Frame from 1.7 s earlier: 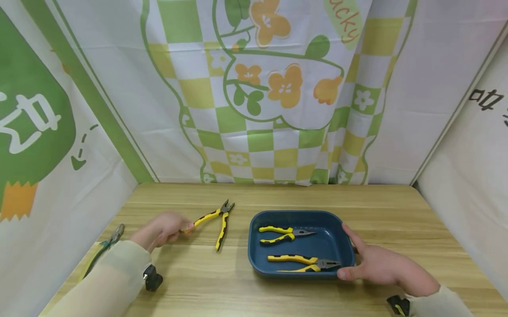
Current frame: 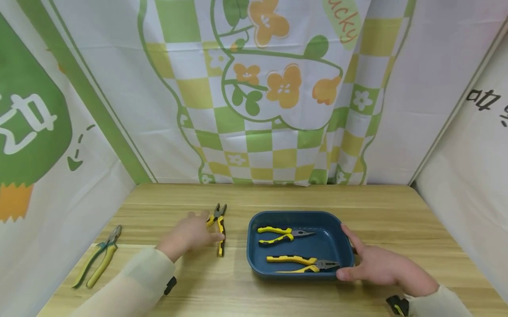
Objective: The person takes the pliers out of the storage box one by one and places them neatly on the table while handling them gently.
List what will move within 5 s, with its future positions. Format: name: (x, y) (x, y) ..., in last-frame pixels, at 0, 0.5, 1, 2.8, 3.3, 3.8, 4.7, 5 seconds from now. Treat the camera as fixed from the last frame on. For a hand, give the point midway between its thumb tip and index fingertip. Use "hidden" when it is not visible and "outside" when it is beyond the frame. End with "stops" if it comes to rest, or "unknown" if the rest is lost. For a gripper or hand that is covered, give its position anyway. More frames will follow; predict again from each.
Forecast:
yellow and black combination pliers: (217, 223) (218, 223) (216, 222) hidden hidden (133, 244) stops

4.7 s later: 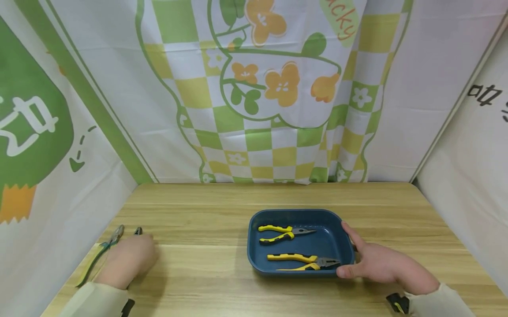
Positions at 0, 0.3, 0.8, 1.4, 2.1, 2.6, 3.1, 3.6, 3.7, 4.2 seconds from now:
left hand: (150, 246) (191, 234) (227, 223) (262, 228) (277, 246) (276, 250) (269, 255) stops

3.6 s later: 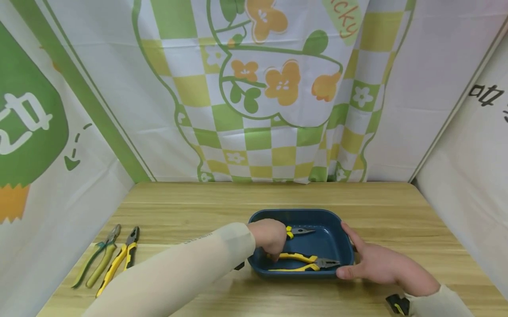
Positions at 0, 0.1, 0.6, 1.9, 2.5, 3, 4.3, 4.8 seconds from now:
yellow and black combination pliers: (308, 262) (308, 262) (308, 262) (306, 254) (301, 230) (283, 204) (218, 221) (218, 224)
left hand: (267, 255) (266, 255) (268, 252) (267, 242) (267, 227) (253, 216) (197, 233) (197, 242)

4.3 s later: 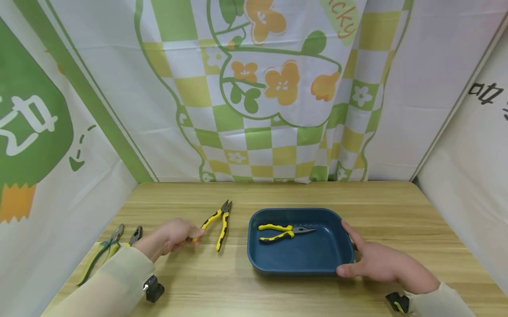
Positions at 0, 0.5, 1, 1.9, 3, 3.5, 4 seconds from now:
yellow and black combination pliers: (219, 220) (219, 223) (219, 223) (220, 220) (188, 236) (171, 242) (154, 248)
left hand: (198, 232) (199, 241) (203, 240) (220, 231) (185, 247) unknown

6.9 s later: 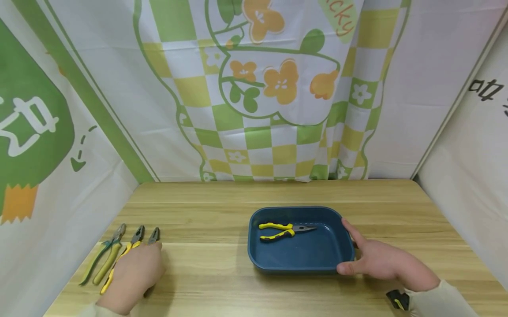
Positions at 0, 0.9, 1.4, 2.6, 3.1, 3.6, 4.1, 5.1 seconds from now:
small yellow needle-nose pliers: (287, 230) (287, 230) (287, 230) (287, 229) (286, 229) (287, 227) (288, 224) (291, 217)

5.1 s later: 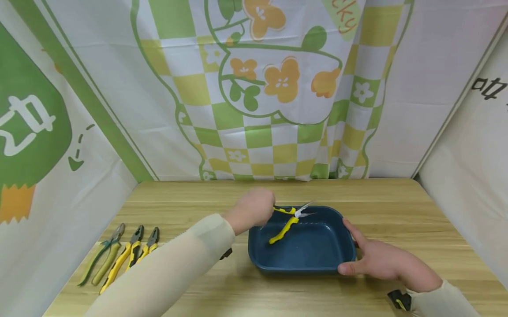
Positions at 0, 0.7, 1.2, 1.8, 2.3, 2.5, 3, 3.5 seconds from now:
small yellow needle-nose pliers: (292, 217) (259, 182) (225, 196) (222, 211) stops
left hand: (260, 209) (233, 190) (199, 209) (194, 227) (204, 220) (216, 207) (224, 215) (216, 224)

